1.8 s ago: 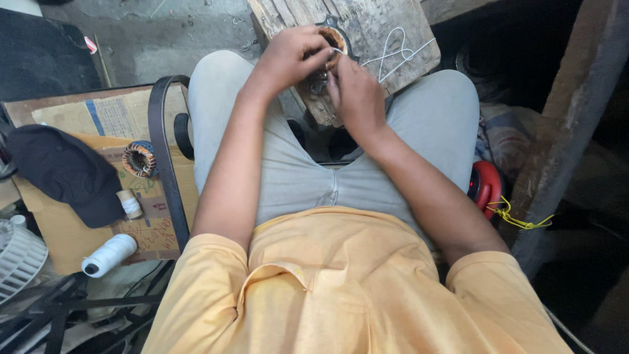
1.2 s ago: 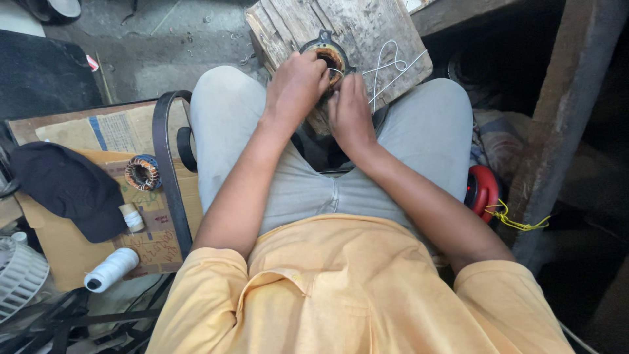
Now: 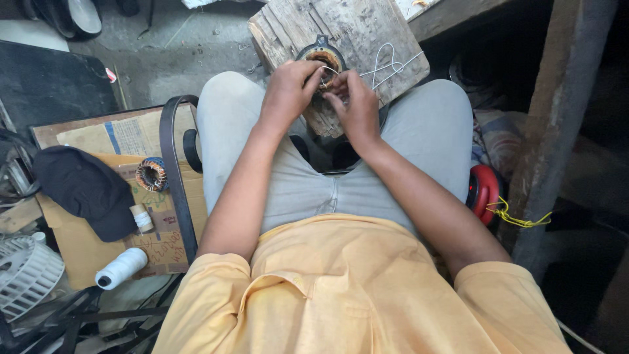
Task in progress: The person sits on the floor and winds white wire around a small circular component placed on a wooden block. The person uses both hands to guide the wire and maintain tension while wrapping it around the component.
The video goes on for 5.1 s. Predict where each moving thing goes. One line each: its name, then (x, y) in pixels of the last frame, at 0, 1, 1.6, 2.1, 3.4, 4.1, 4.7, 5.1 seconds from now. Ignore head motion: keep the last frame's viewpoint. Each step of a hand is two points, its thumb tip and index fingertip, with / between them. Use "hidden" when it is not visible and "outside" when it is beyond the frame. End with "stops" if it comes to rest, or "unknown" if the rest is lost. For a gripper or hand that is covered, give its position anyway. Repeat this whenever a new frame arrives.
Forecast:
length of white wire: (385, 67) (389, 67) (393, 66) (391, 67) (391, 68) (345, 81) (365, 155) (369, 82)
right hand: (325, 95)/(338, 83) (332, 73)/(335, 69) (341, 62)/(345, 60) (333, 75)/(338, 62) (343, 74)/(337, 63) (352, 33)/(349, 29) (384, 202)/(373, 190) (394, 201)/(365, 182)

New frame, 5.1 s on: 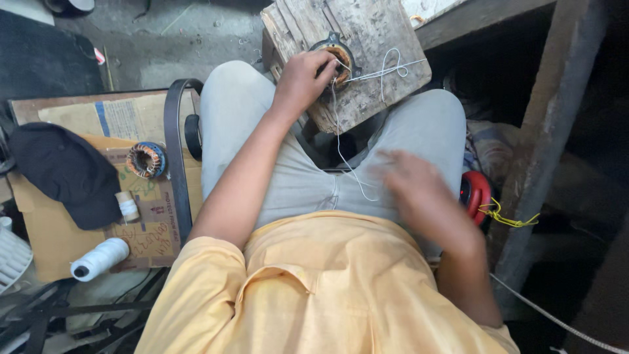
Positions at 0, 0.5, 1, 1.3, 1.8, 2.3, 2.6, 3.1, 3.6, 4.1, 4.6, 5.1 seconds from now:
length of white wire: (375, 76) (372, 77) (384, 79) (375, 99) (377, 71) (393, 63) (394, 58) (434, 108) (371, 168) (366, 159) (367, 154) (360, 69)
right hand: (397, 186)/(372, 167) (389, 76)/(387, 70) (397, 140)/(397, 135) (393, 151)/(386, 141) (364, 94)/(376, 90) (348, 67)/(346, 78) (324, 72)/(328, 84) (493, 156)/(462, 156) (421, 215)/(435, 204) (360, 98)/(370, 94) (341, 81)/(344, 81) (335, 98)/(349, 93)

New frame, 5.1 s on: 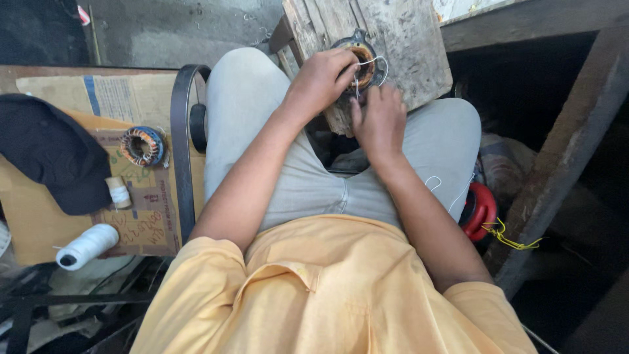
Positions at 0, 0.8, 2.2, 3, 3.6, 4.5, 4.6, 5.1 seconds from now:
length of white wire: (381, 79) (392, 147) (404, 166) (401, 167) (401, 170) (376, 135) (375, 134) (383, 149)
left hand: (355, 70)/(354, 63) (353, 70)/(352, 65) (364, 71)/(362, 66) (364, 74)/(363, 67) (363, 72)/(360, 66) (363, 70)/(361, 67) (362, 72)/(364, 70) (350, 80)/(358, 79)
right hand: (351, 105)/(366, 101) (380, 60)/(373, 69) (383, 66)/(383, 61) (378, 75)/(381, 65) (381, 94)/(386, 88) (377, 146)/(386, 153) (378, 144)/(383, 153) (400, 135)/(397, 135)

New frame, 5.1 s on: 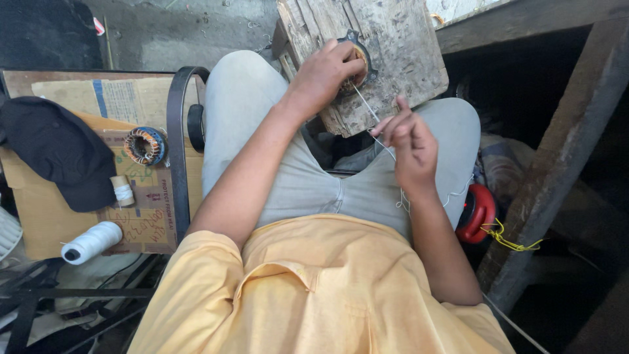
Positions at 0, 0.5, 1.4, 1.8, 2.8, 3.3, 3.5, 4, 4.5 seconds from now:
length of white wire: (381, 144) (393, 154) (390, 153) (389, 152) (395, 158) (396, 155) (396, 158) (399, 160) (403, 202)
left hand: (349, 76)/(357, 75) (341, 77)/(354, 74) (355, 82)/(354, 75) (357, 88)/(353, 71) (364, 88)/(361, 76) (362, 92)/(359, 80) stops
right hand: (397, 128)/(395, 129) (419, 73)/(406, 90) (402, 74)/(390, 78) (395, 53)/(382, 76) (387, 62)/(387, 75) (456, 45)/(433, 62) (457, 46)/(433, 63) (398, 67)/(389, 83) (377, 84)/(382, 89)

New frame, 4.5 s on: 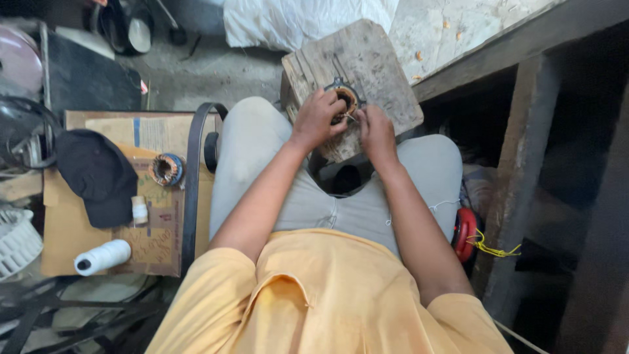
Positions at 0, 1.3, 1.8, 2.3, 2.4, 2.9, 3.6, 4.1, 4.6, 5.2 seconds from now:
copper-wound stator in dark metal housing: (341, 102) (342, 97) (340, 95) (338, 94) (339, 95) (339, 100) (342, 102) (337, 92) (333, 88) (338, 99)
length of white wire: (387, 211) (383, 182) (377, 175) (376, 173) (377, 177) (380, 178) (378, 181) (367, 155) (371, 142) (376, 167)
left hand: (344, 120)/(340, 110) (344, 121)/(340, 108) (345, 118)/(340, 107) (348, 113)/(343, 107) (347, 109)/(344, 106) (347, 109)/(342, 107) (351, 109)/(347, 103) (346, 97)/(347, 94) (335, 89)/(339, 79) (336, 91)/(340, 74)
right hand: (359, 112)/(363, 116) (357, 121)/(361, 124) (356, 102)/(359, 98) (351, 100)/(355, 93) (352, 102)/(356, 94) (351, 105)/(364, 96) (363, 93)/(377, 91) (382, 38)/(379, 45) unknown

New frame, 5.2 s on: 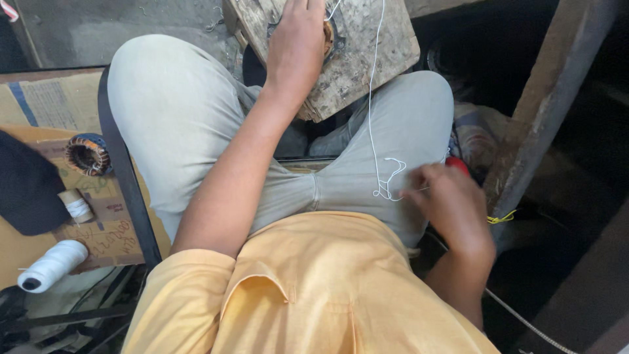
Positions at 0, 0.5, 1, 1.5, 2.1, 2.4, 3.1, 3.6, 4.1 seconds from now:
length of white wire: (371, 133) (366, 123) (295, 149) (301, 149) (315, 131) (315, 126) (327, 110) (327, 115) (328, 116)
left hand: (313, 25)/outside (313, 21)/(319, 2) (310, 22)/(319, 2) (317, 24)/(320, 17) (323, 31)/(327, 25) (324, 32)/(326, 25) (321, 29)/(322, 20) (319, 13)/(318, 10) outside
right hand: (403, 192)/(413, 178) (334, 210)/(334, 200) (421, 162)/(427, 153) (420, 153)/(428, 145) (366, 76)/(362, 68) (347, 71)/(344, 61) (337, 70)/(340, 64) (327, 79)/(328, 72) (333, 68)/(334, 62)

